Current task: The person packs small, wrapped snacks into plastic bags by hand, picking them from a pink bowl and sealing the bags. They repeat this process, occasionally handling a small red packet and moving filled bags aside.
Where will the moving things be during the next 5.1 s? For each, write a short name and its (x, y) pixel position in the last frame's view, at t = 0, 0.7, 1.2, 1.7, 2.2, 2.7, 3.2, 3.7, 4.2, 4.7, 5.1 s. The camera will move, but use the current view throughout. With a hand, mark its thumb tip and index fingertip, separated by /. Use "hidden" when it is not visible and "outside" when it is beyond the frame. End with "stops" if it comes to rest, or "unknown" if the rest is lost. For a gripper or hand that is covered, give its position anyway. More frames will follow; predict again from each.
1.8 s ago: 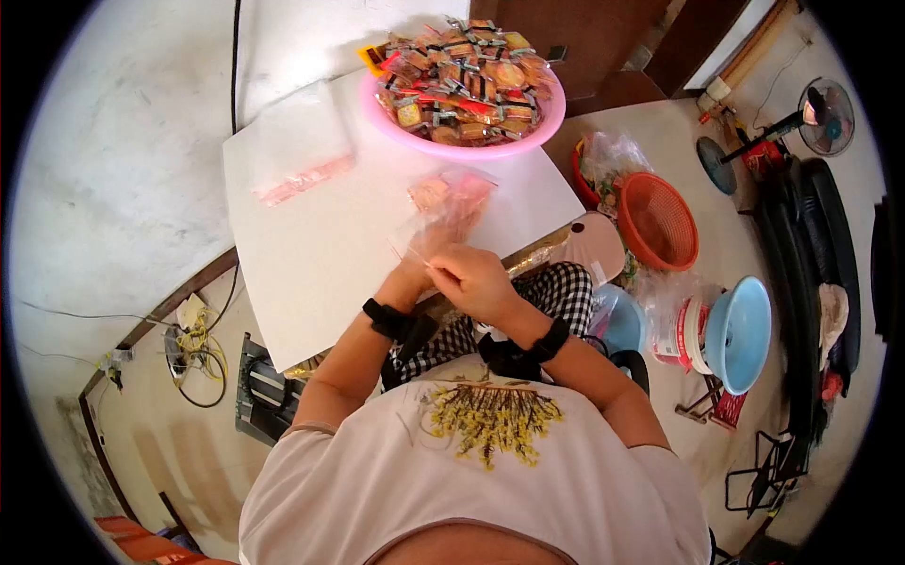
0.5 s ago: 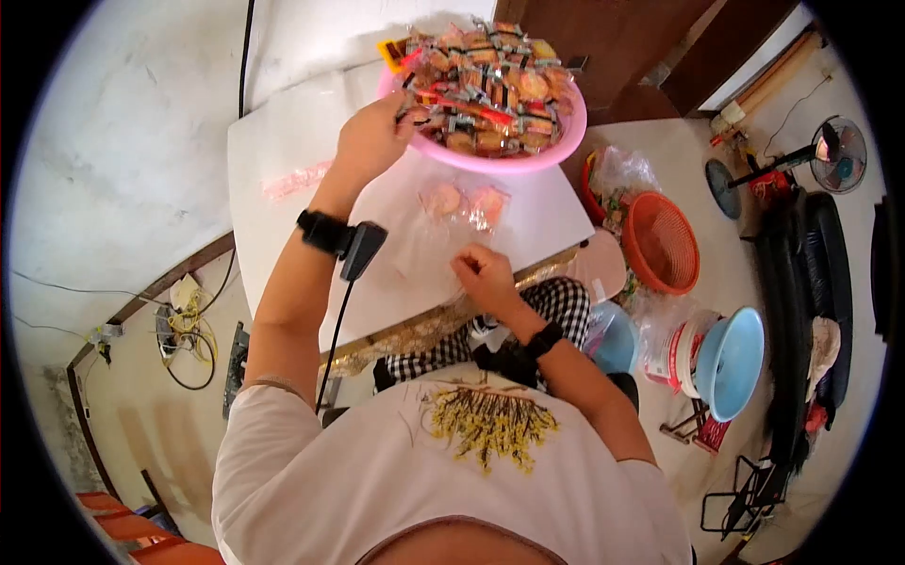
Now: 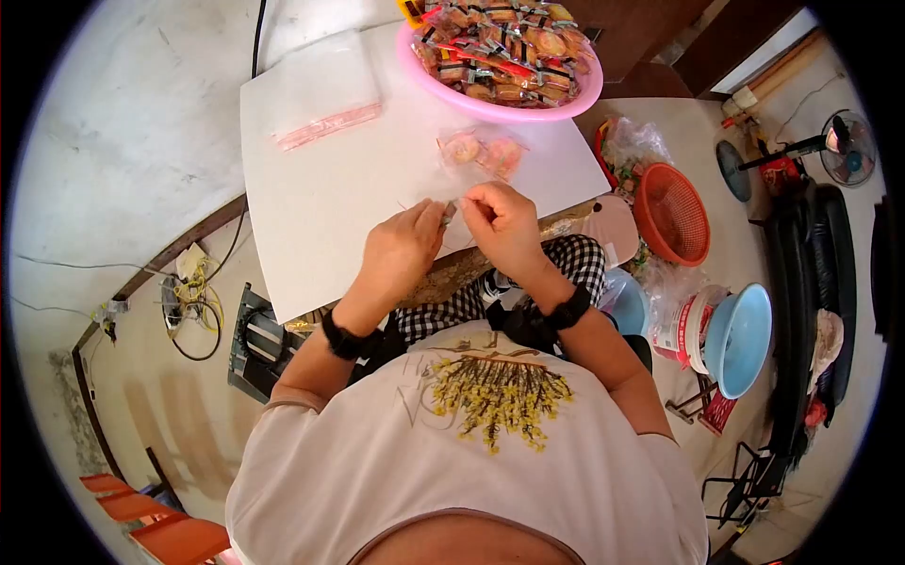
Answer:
wrapped biscuit: (447, 213) (461, 144) stops
small red packet: hidden hidden (438, 7) (436, 9) (394, 73) (431, 218) (472, 190) (501, 166) (486, 153) stops
left hand: (438, 230)/(441, 206) (459, 167)/(460, 158) (410, 138)/(415, 131) (440, 22)/(423, 18) (380, 69)/(387, 72) (422, 212)/(429, 211) (455, 202)/(462, 181) (474, 184)/(483, 159) (457, 185)/(464, 164) (474, 64)/(472, 60) (499, 50)/(480, 49)
right hand: (465, 203)/(470, 201) (445, 221)/(449, 222) (470, 204)/(473, 203) (473, 207)/(476, 207) (473, 205)/(475, 206) (460, 225)/(464, 223) (451, 227)/(458, 223) (451, 231)/(458, 228) (462, 215)/(466, 215) (473, 209)/(476, 207) (477, 209)/(480, 209)

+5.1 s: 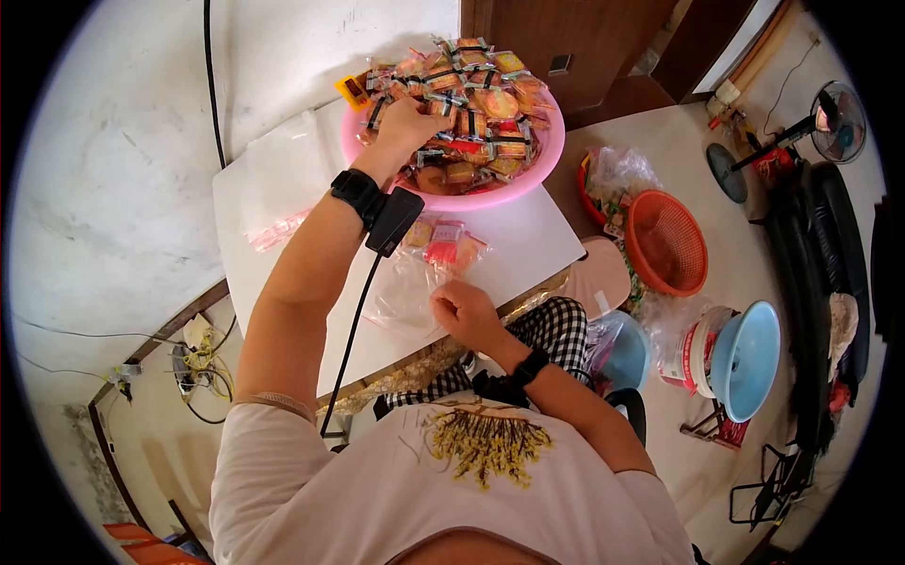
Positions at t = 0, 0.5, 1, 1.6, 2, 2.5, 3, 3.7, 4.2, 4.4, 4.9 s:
clear zip bag with red strip: (423, 270) (425, 276) (418, 284) (422, 278) (420, 280) (420, 290) (412, 294) (409, 289) (416, 278) (412, 281) (408, 279)
wrapped biscuit: (410, 116) (384, 138) (389, 326) (414, 280) stops
wrapped biscuit: hidden hidden hidden hidden (388, 173) (404, 159) (391, 165) (382, 316) (391, 253) (396, 268) (396, 268)
left hand: (446, 122)/(428, 122) (390, 143)/(390, 142) (383, 315)/(393, 314) (413, 276)/(425, 268) (426, 316)/(434, 283) (414, 169)/(398, 158) (399, 170)/(391, 163) (400, 331)/(398, 322) (413, 302)/(421, 271) (422, 306)/(426, 272) (353, 179)/(356, 169)
right hand: (437, 305)/(440, 305) (435, 302)/(440, 301) (418, 321)/(421, 318) (399, 347)/(403, 343) (408, 339)/(412, 335) (423, 330)/(428, 328) (414, 339)/(419, 337) (405, 329)/(409, 328) (399, 350)/(404, 348) (404, 351)/(410, 349) (418, 329)/(424, 329)

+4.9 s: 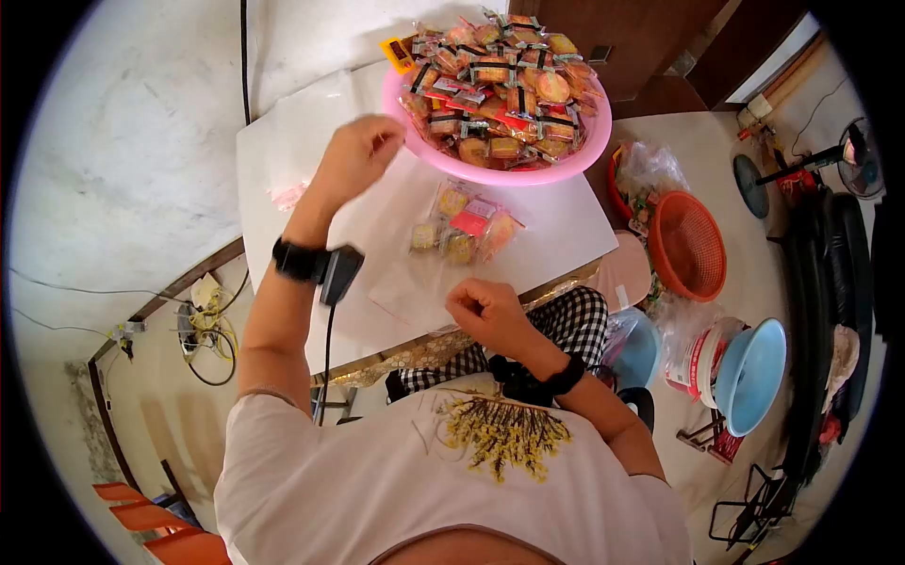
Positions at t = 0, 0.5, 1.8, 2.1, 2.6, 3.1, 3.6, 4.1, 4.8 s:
clear zip bag with red strip: (444, 251) (447, 253) (465, 256) (464, 251) (461, 269) (459, 266) (445, 270) (442, 267) (427, 284)
small red packet: (474, 219) (474, 219) (474, 219) (474, 219) (474, 219) (474, 219) hidden hidden (436, 280)
wrapped biscuit: (424, 236) (424, 236) (424, 236) (424, 236) (424, 236) (424, 236) (423, 258) (417, 250) (391, 295)
wrapped biscuit: (414, 106) (412, 102) (462, 272) (464, 254) (465, 261) (465, 261) hidden hidden hidden
left hand: (397, 142)/(400, 132) (405, 99)/(397, 101) (472, 273)/(465, 273) (478, 261)/(471, 255) (395, 335)/(400, 321) (388, 312)/(394, 302) (374, 292)/(367, 285) (360, 282)/(357, 276) (326, 274)/(326, 273)
right hand: (450, 305)/(456, 306) (456, 305)/(462, 305) (436, 321)/(439, 318) (440, 327)/(444, 321) (467, 340)/(472, 314) (490, 352)/(488, 346) (507, 297)/(509, 289) (520, 285)/(522, 277) (520, 265)/(542, 267)

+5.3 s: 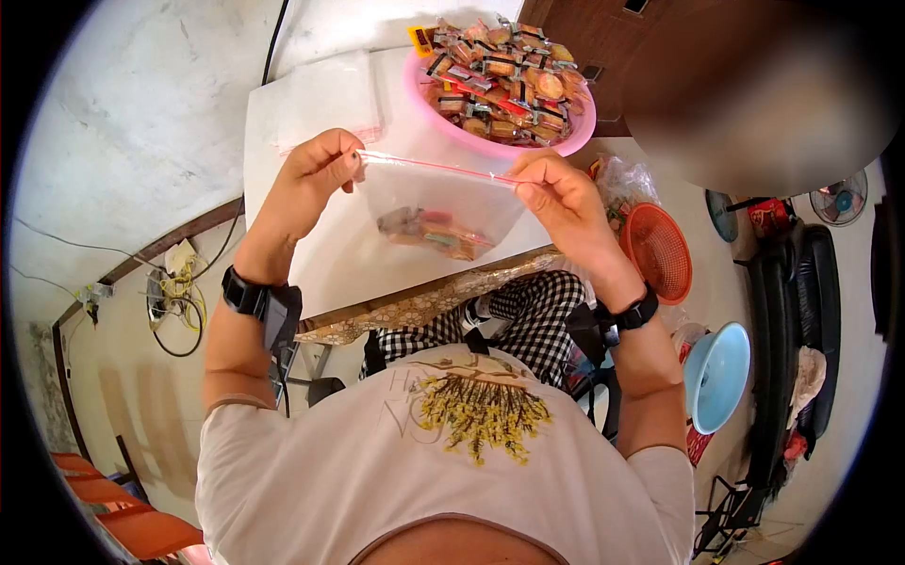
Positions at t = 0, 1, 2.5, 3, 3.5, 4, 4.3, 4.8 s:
clear zip bag with red strip: (437, 206) (588, 246) (596, 349) (596, 349) (596, 349) hidden hidden hidden
small red packet: (436, 226) (577, 257) hidden hidden hidden hidden hidden hidden
wrapped biscuit: (397, 223) (542, 255) hidden hidden hidden hidden hidden hidden
left hand: (360, 155)/(361, 163) (532, 200)/(514, 191) (477, 283)/(506, 229) (353, 421)/(349, 419) (350, 450)/(347, 451) (361, 444)/(357, 445) (368, 439)/(362, 440) (400, 392)/(393, 389)
right hand: (518, 186)/(517, 185) (662, 230)/(663, 229) (639, 342)/(635, 343) (566, 393)/(565, 388) (559, 368)/(558, 366) (556, 358)/(555, 356) (549, 360)/(549, 357) (546, 356)/(546, 353)

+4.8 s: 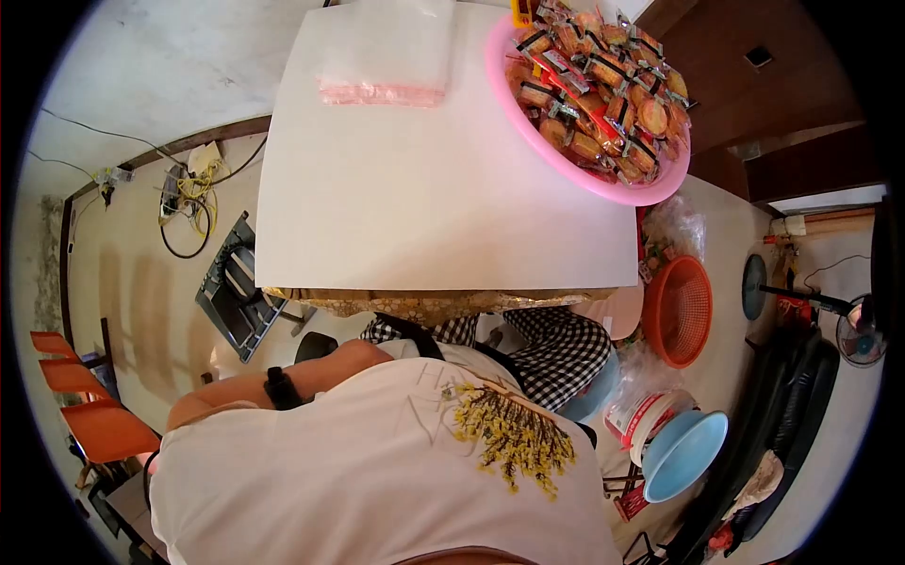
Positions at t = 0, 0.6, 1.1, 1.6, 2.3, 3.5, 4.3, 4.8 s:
left hand: (380, 390)/(374, 383) (421, 386)/(419, 376) (424, 387)/(421, 376) (435, 342)/(422, 337) (337, 8)/(364, 3) outside outside outside
right hand: (538, 390)/(539, 386) (540, 402)/(540, 397) (561, 450)/(560, 444) (601, 309)/(603, 299) (599, 233)/(596, 250) outside outside (421, 93)/(385, 10)

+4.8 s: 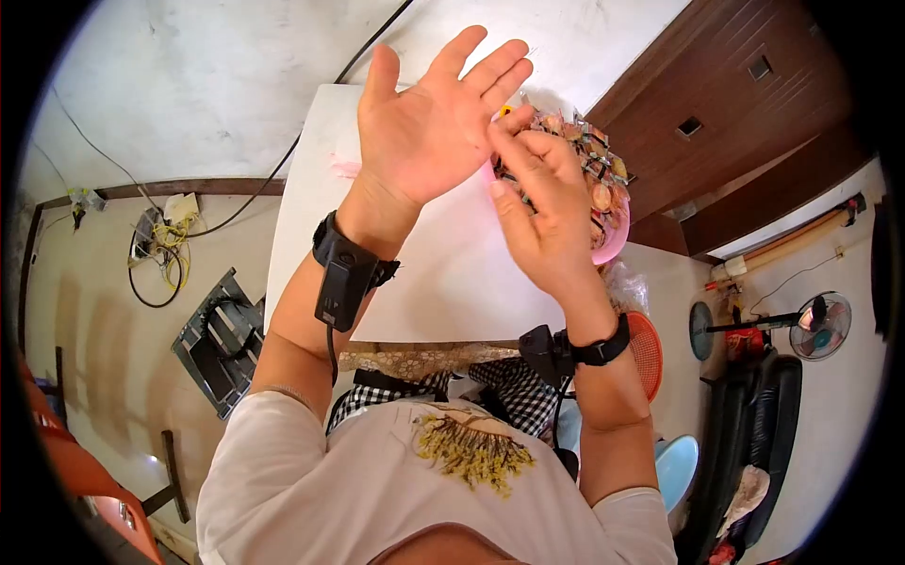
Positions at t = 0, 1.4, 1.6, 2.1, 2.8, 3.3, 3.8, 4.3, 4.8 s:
clear zip bag with red strip: (344, 134) (344, 134) (396, 137) (397, 136) (400, 148) (456, 255) (466, 258) (504, 266) (502, 266)
left hand: (385, 39)/(494, 24) (382, 170)/(380, 165) (374, 170)/(375, 171) (388, 183)/(387, 183) (397, 186)/(396, 188) (459, 301)/(453, 302) (460, 285)/(464, 279) (465, 270)/(480, 257) (418, 265)/(419, 263)
right hand: (496, 184)/(491, 133) (660, 269)/(674, 256) (650, 267)/(654, 265) (559, 288)/(559, 295) (511, 303)/(511, 310) (468, 291)/(462, 296) (487, 301)/(480, 305) (485, 294)/(491, 281) (526, 305)/(530, 295)

